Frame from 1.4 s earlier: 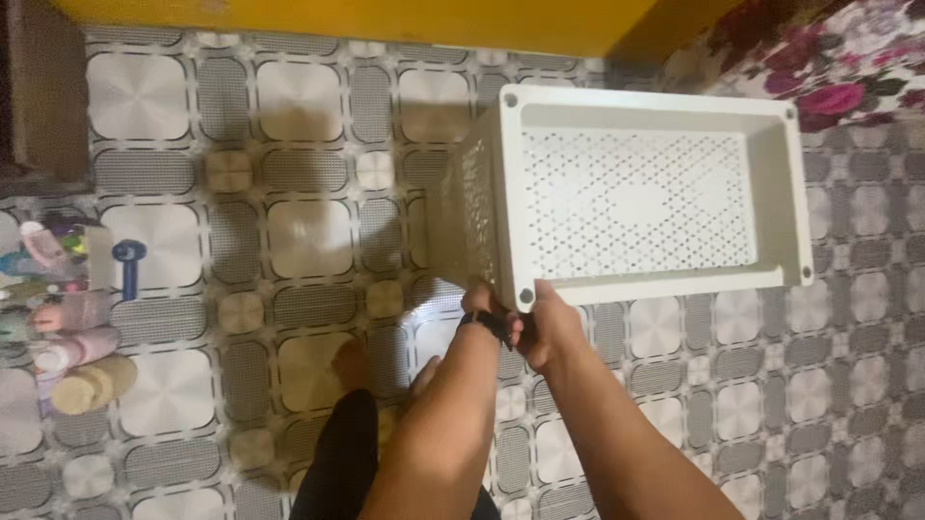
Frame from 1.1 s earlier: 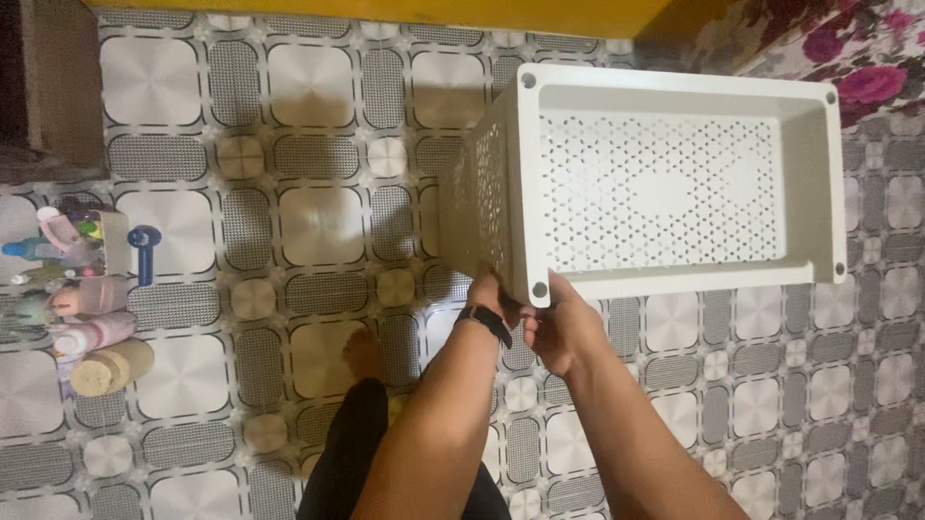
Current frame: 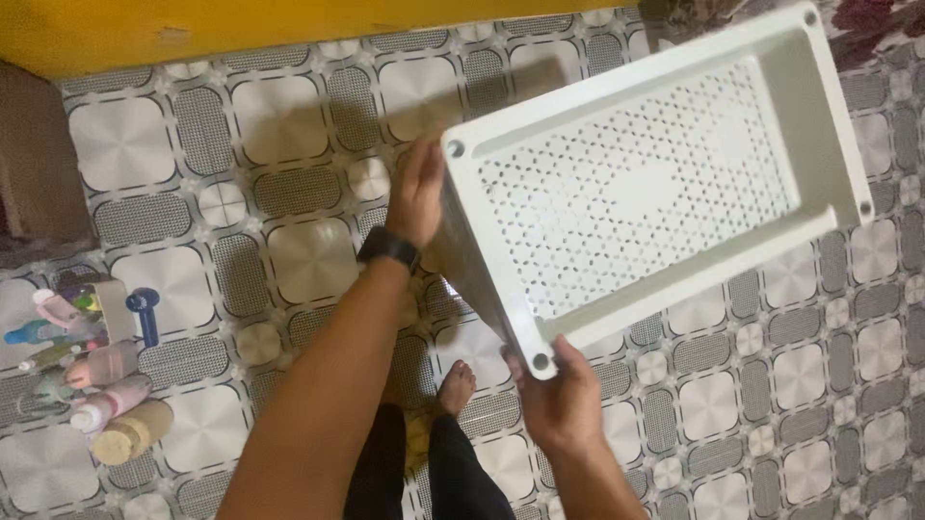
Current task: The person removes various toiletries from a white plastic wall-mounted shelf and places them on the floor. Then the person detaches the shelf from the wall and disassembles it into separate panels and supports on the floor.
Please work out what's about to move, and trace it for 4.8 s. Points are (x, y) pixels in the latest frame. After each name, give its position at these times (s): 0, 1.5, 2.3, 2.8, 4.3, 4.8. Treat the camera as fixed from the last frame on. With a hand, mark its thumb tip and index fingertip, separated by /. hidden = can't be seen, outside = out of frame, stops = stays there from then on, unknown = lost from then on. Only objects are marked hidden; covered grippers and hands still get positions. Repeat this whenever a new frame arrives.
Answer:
white perforated plastic tray: (650, 191) (588, 138) (561, 125) (595, 133) (523, 121) (480, 185)
white tiered plastic shelf rack: (455, 267) (462, 215) (444, 202) (483, 234) hidden (431, 117)
left hand: (434, 148)/(449, 136) (623, 311)/(621, 307) (616, 311)/(605, 298) (491, 146)/(477, 135) (390, 137)/(394, 114) (365, 211)/(371, 204)
right hand: (562, 335)/(537, 321) (662, 291)/(648, 321) (653, 287)/(645, 313) (671, 293)/(648, 320) (658, 318)/(623, 317) (726, 322)/(701, 294)

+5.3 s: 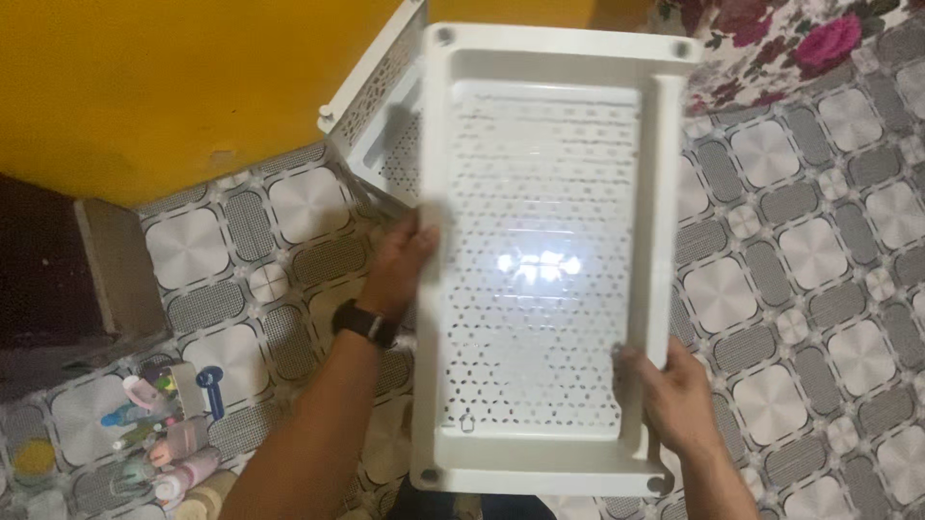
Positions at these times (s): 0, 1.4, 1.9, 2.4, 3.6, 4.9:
white perforated plastic tray: (546, 263) (694, 298) (636, 322) (648, 339) (707, 307) (707, 307)
white tiered plastic shelf rack: (393, 156) (393, 156) (393, 156) (393, 156) (393, 156) (466, 187)
white lattice side panel: (552, 215) (552, 215) (552, 215) (552, 215) (552, 215) (639, 209)
white lattice side panel: (379, 79) (379, 79) (379, 79) (379, 79) (379, 79) outside
left hand: (432, 231)/(435, 209) (525, 324)/(520, 324) (583, 372)/(578, 352) (526, 420)/(521, 387) (565, 370)/(505, 325) (345, 201)/(304, 174)
right hand: (627, 353)/(625, 350) (671, 341)/(667, 345) (620, 362)/(616, 363) (606, 368)/(599, 368) (722, 473)/(693, 459) (583, 301)/(646, 292)

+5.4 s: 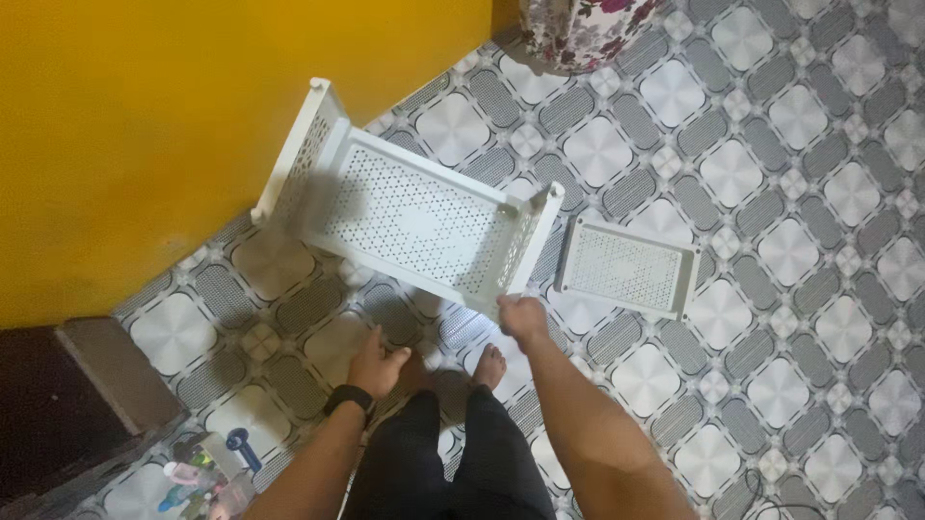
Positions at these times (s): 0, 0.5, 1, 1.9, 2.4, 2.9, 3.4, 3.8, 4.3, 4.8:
white tiered plastic shelf rack: (415, 220) (407, 216) (375, 205) (363, 200) (367, 206) (369, 203) (355, 196) (354, 199) (361, 198) (370, 196)
white lattice side panel: (523, 253) (461, 315) (407, 299) (363, 312) (347, 327) (351, 327) (324, 327) (323, 327) (330, 313) (401, 294)
white lattice side panel: (301, 159) (362, 100) hidden hidden hidden hidden hidden hidden hidden hidden
left hand: (406, 349)/(376, 327) (433, 350)/(402, 323) (351, 336)/(344, 314) (415, 322)/(438, 315) (417, 320)/(437, 303) (461, 364)/(457, 349) (449, 377)/(447, 372) (385, 329)/(391, 318) (266, 312)/(264, 298) (331, 329)/(336, 315)
right hand: (503, 300)/(509, 314) (482, 354)/(474, 349) (491, 312)/(483, 278) (448, 303)/(443, 300) (426, 338)/(422, 332) (435, 340)/(433, 337) (410, 325)/(412, 325) (414, 316)/(412, 318) (435, 308)/(420, 311) (490, 270)/(469, 272)

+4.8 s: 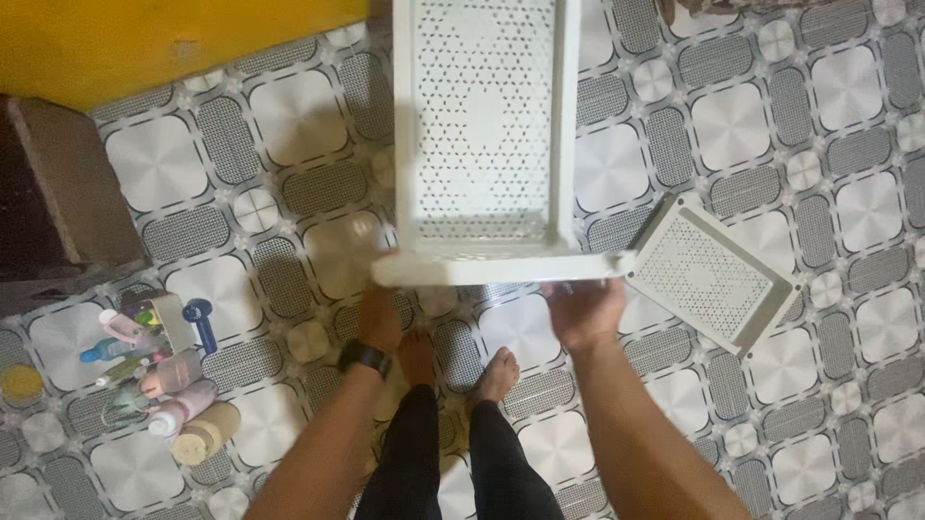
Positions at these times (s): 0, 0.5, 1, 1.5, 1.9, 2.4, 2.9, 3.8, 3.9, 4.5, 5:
white tiered plastic shelf rack: (484, 116) (478, 130) (470, 119) (458, 110) (474, 117) (482, 126) (482, 126) (478, 119) (482, 122) (479, 145) (476, 141)
white lattice side panel: (499, 260) (639, 227) (617, 220) (590, 195) (692, 265) (677, 316) (665, 354) (652, 335) (652, 331) (698, 300) (694, 280)
white lattice side panel: hidden (318, 14) (305, 10) outside outside outside outside hidden hidden hidden hidden
left hand: (382, 271)/(388, 254) (509, 290)/(505, 277) (513, 255)/(510, 267) (509, 254)/(499, 266) (514, 253)/(485, 249) (645, 364)/(627, 310) (602, 355)/(618, 317) (565, 260)/(572, 203) (566, 255)/(574, 198) (567, 251)/(566, 194) (564, 259)/(562, 199)
right hand: (611, 258)/(580, 252) (560, 288)/(535, 294) (550, 260)/(534, 257) (542, 266)/(527, 271) (615, 308)/(607, 317) (664, 381)/(643, 348) (664, 434)/(629, 416) (639, 376)/(632, 375) (641, 367)/(636, 367) (694, 340)/(682, 339) (684, 327)/(671, 323)

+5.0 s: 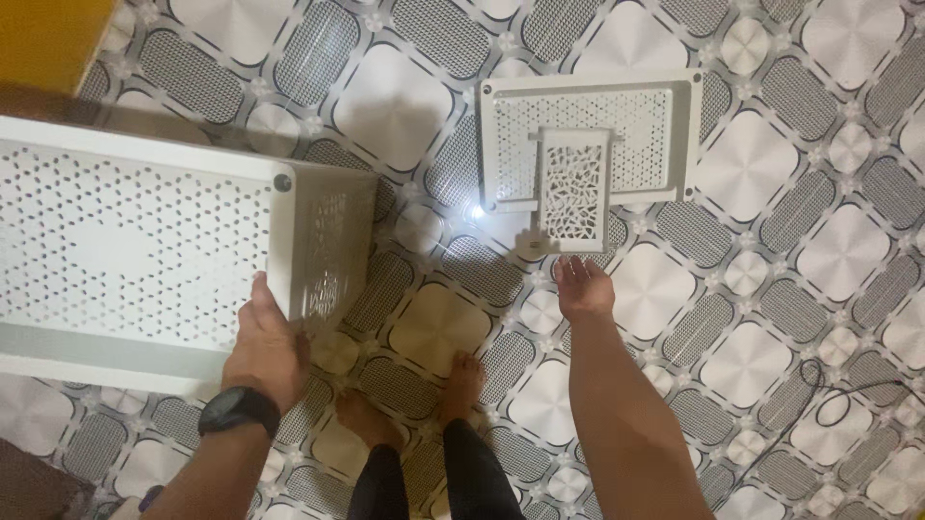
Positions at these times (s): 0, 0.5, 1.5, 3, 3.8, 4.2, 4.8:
white tiered plastic shelf rack: (130, 257) (103, 241) (110, 216) (208, 257) (193, 213) (177, 218) (194, 215)
white lattice side panel: hidden hidden outside (39, 434) (115, 451) (154, 423) (182, 410)
left hand: (300, 336)/(252, 275) (289, 332)/(255, 272) (241, 369)/(206, 326) (191, 375)/(183, 330) (196, 456)/(171, 425) (262, 422)/(263, 390) (270, 400)/(278, 396)
right hand: (590, 264)/(584, 260) (544, 303)/(530, 297) (285, 286)/(323, 261) (276, 355)/(324, 330) (378, 354)/(384, 328) (354, 365)/(350, 320) (367, 340)/(341, 307)

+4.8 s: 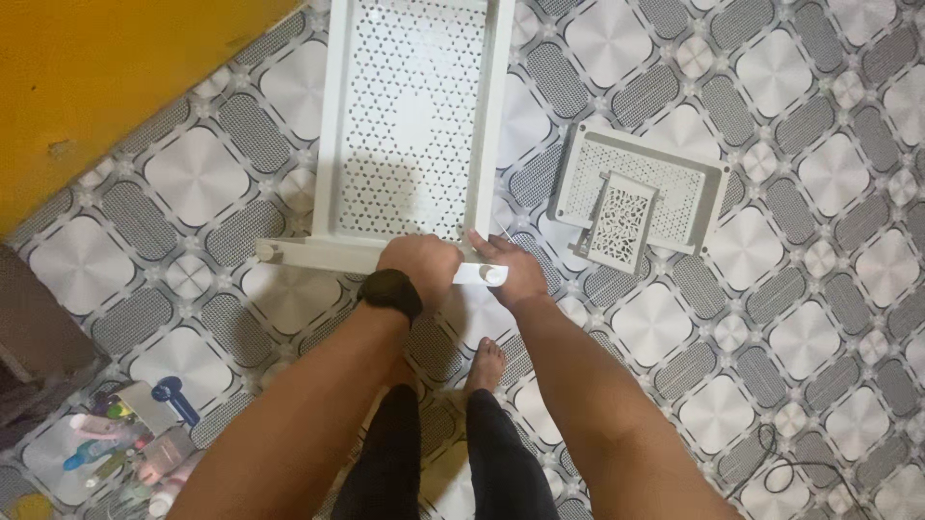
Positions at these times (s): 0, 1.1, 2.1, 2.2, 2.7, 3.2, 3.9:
white tiered plastic shelf rack: (412, 118) (426, 106) (389, 121) (385, 115) (382, 103) (418, 108) (391, 120)
white lattice side panel: (382, 260) (386, 245) (420, 281) (426, 282) (430, 262) (461, 259) (536, 300)
left hand: (440, 272)/(440, 274) (403, 288)/(382, 248) (362, 280)/(362, 257) (372, 285)/(369, 260) (376, 275)/(374, 255) (357, 267)/(358, 258) (450, 326)/(453, 305)
right hand: (483, 264)/(469, 232) (476, 303)/(503, 271) (352, 293)/(351, 279) (354, 306)/(356, 290) (341, 292)/(341, 280) (410, 336)/(400, 314) (555, 420)/(568, 384)

